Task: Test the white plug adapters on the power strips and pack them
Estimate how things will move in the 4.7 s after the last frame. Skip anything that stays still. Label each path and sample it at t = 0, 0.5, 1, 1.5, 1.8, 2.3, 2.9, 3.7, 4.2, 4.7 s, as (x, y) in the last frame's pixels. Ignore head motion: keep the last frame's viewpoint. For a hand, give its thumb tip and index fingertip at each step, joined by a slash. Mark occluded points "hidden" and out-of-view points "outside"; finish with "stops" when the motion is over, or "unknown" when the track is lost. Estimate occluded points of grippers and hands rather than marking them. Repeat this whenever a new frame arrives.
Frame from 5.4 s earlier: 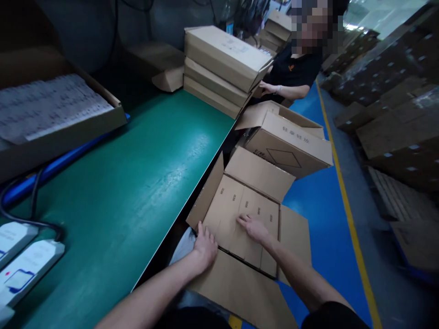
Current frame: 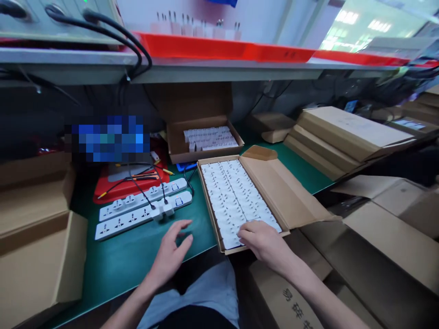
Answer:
white plug adapter: hidden (236, 238) (165, 241) (156, 243) (155, 237) (157, 236) (157, 234) (141, 239) (130, 242) (127, 241)
white plug adapter: hidden hidden hidden hidden (185, 234) (161, 246) (160, 245) (146, 248) (135, 251) (132, 250)
white plug adapter: hidden hidden hidden hidden (185, 246) (164, 255) (163, 254) (149, 258) (139, 260) (136, 260)
white plug adapter: hidden hidden hidden hidden (186, 259) (165, 264) (164, 264) (151, 266) (142, 268) (140, 268)
left hand: (192, 237)/(193, 226) (210, 270)/(213, 240) (163, 247)/(169, 236) (153, 250)/(162, 237) (152, 241)/(161, 231) (168, 280)/(164, 232) (163, 269)/(164, 233) unknown
right hand: (245, 243)/(243, 248) (249, 242)/(247, 251) (239, 240)/(224, 218) (242, 236)/(224, 217) (195, 263)/(191, 225) (176, 272)/(164, 241) (227, 220)/(214, 190) (216, 211)/(207, 186) (179, 267)/(191, 224) (181, 262)/(183, 221)

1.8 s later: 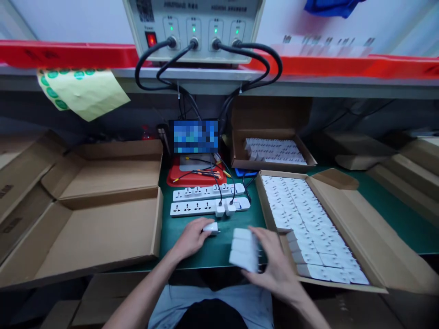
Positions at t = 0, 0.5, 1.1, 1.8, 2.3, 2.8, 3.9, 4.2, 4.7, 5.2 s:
white plug adapter: (211, 228) (212, 227) (211, 226) (198, 225) (189, 224) (191, 222) (196, 216) (203, 226) (203, 227) (197, 222)
white plug adapter: (243, 236) (214, 238) (213, 236) (200, 234) (192, 233) (195, 232) (200, 226) (205, 236) (204, 237) (199, 235)
white plug adapter: (243, 248) (216, 247) (216, 246) (203, 244) (195, 243) (197, 242) (201, 236) (205, 246) (199, 248) (193, 246)
white plug adapter: (243, 260) (217, 256) (216, 255) (204, 253) (197, 251) (200, 250) (205, 246) (207, 256) (203, 263) (199, 263)
white plug adapter: hidden hidden hidden hidden (229, 253) (233, 250) (299, 236) (216, 260) (225, 262) (227, 260)
white plug adapter: hidden hidden hidden hidden (233, 244) (238, 241) (302, 220) (219, 247) (224, 247) (226, 246)
stack of white plug adapters: hidden hidden hidden hidden (240, 232) (244, 230) (303, 200) (218, 228) stops
left hand: (209, 230)/(216, 225) (217, 272)/(220, 226) (211, 259)/(220, 228) unknown
right hand: (250, 269)/(252, 230) (225, 268)/(218, 235) (278, 238)/(268, 202) (273, 225)/(267, 196) (226, 264)/(247, 229) (231, 260)/(241, 223) (256, 243)/(269, 214) (215, 271)/(211, 228) (222, 282)/(230, 218) (220, 284)/(229, 217)

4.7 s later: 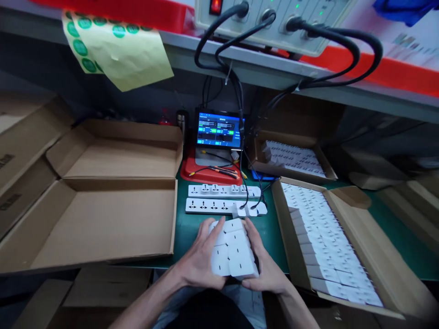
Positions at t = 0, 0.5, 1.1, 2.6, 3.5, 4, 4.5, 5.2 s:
white plug adapter: (218, 227) (218, 224) (237, 224) (216, 225) stops
white plug adapter: (219, 238) (220, 237) (245, 239) (216, 235) stops
white plug adapter: (219, 251) (222, 252) (247, 255) (216, 246) stops
white plug adapter: (220, 266) (226, 270) (257, 275) (215, 254) (199, 207) (200, 210) (205, 206) (206, 210)
white plug adapter: (241, 267) (249, 267) (268, 261) (259, 246) (238, 217) (218, 206) (218, 206) (218, 213)
white plug adapter: (238, 250) (243, 250) (260, 245) stops
stack of white plug adapters: (235, 231) (237, 229) (261, 229) (276, 238) stops
left hand: (218, 282)/(222, 219) (223, 281)/(216, 219) (241, 282)/(248, 224) (220, 266)/(229, 255) (200, 208)/(197, 194) (201, 211)/(206, 204) (203, 212)/(211, 198) (202, 216)/(210, 199)
right hand: (241, 289)/(247, 221) (243, 292)/(246, 220) (256, 270)/(267, 227) (254, 256)/(242, 251) (240, 217)/(235, 202) (217, 209)/(216, 197) (214, 212)/(219, 199) (243, 206)/(245, 206)

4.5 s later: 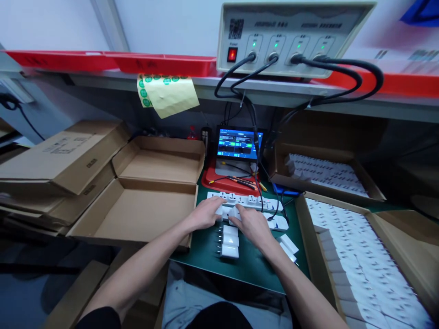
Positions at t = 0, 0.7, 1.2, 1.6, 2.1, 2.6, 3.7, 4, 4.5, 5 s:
white plug adapter: (256, 222) (256, 222) (256, 222) (256, 222) (256, 222) hidden (253, 222) (261, 218) (241, 237) (181, 239)
white plug adapter: (269, 223) (269, 223) (269, 223) (269, 223) (269, 223) (269, 223) (266, 223) (275, 221) (252, 240) (186, 241)
black test cable: (260, 213) (260, 213) (258, 213) (259, 211) (220, 206) (221, 205) (221, 209) stops
black test cable: (270, 218) (271, 216) (271, 215) (272, 210) (236, 209) stops
left hand: (220, 217)/(228, 206) (218, 222)/(227, 207) (254, 219)/(256, 216) (255, 217)/(255, 216) (220, 207)/(220, 213) (221, 208)/(221, 212) (246, 230)/(258, 215) (257, 228)/(261, 214) (241, 232)/(241, 219) (186, 237)/(183, 236)
right hand: (230, 220)/(236, 209) (259, 216)/(262, 218) (265, 218)/(264, 221) (266, 214)/(265, 217) (234, 213)/(232, 216) (234, 213)/(234, 217) (264, 233)/(252, 211) (273, 229)/(261, 211) (254, 251)/(244, 229) (258, 259)/(250, 245)

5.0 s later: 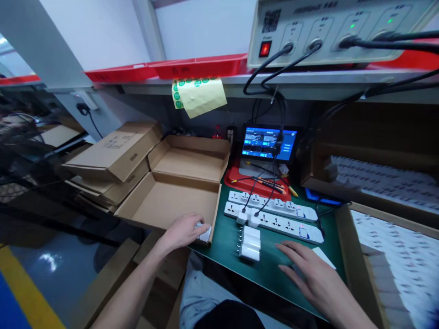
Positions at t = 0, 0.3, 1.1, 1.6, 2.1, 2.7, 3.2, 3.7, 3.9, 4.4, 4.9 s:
white plug adapter: (251, 242) (251, 242) (256, 252) (266, 224) (277, 222) (280, 227) stops
white plug adapter: (250, 253) (248, 252) (300, 231) (288, 227) (291, 227) hidden hidden (298, 231) stops
white plug adapter: (254, 221) (254, 221) (254, 221) (254, 221) (254, 221) (254, 221) (254, 221) (254, 221) (254, 221) (254, 221) (275, 220)
black test cable: (244, 210) (244, 210) (244, 210) (244, 210) (244, 210) (244, 210) (243, 206) (280, 213) (283, 214) (292, 218) (290, 218)
black test cable: (257, 214) (257, 214) (257, 214) (257, 214) (257, 214) (257, 214) (262, 207) (307, 221) (306, 220) (304, 222) (303, 223)
left hand: (206, 231)/(204, 230) (200, 250)/(205, 235) (251, 256)/(258, 250) (267, 216)/(269, 219) (270, 230)/(281, 221) (256, 217)/(254, 214) (240, 212)/(242, 214) (275, 218)/(275, 224) (278, 218)/(278, 224) (279, 222)/(278, 227) (247, 223)/(252, 206)
right hand: (281, 268)/(273, 251) (259, 264)/(251, 255) (302, 234)/(299, 220) (280, 231)/(285, 218) (286, 237)/(284, 219) (275, 229)/(271, 218) (258, 211)/(258, 214) (296, 224)/(295, 230) (293, 224)/(292, 230) (292, 226)/(292, 233) (270, 227)/(266, 222)

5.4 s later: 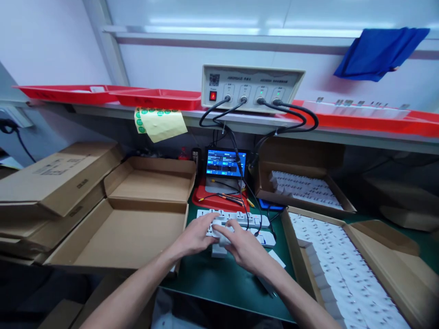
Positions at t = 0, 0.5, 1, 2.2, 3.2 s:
white plug adapter: (219, 250) (219, 250) (219, 250) (205, 232) (211, 231)
white plug adapter: (217, 227) (187, 235) (148, 261) (145, 259) (145, 259)
white plug adapter: (225, 235) (195, 236) (156, 262) (154, 257) (154, 257)
white plug adapter: (268, 283) (268, 283) (268, 283) (224, 234) (222, 233)
left hand: (217, 243)/(222, 220) (189, 236)/(190, 227) (167, 241)/(164, 247) (204, 239)/(212, 233) (209, 241)/(219, 226)
right hand: (228, 248)/(214, 231) (256, 262)/(247, 239) (273, 265)/(264, 256) (224, 239)/(222, 226) (222, 245)/(222, 231)

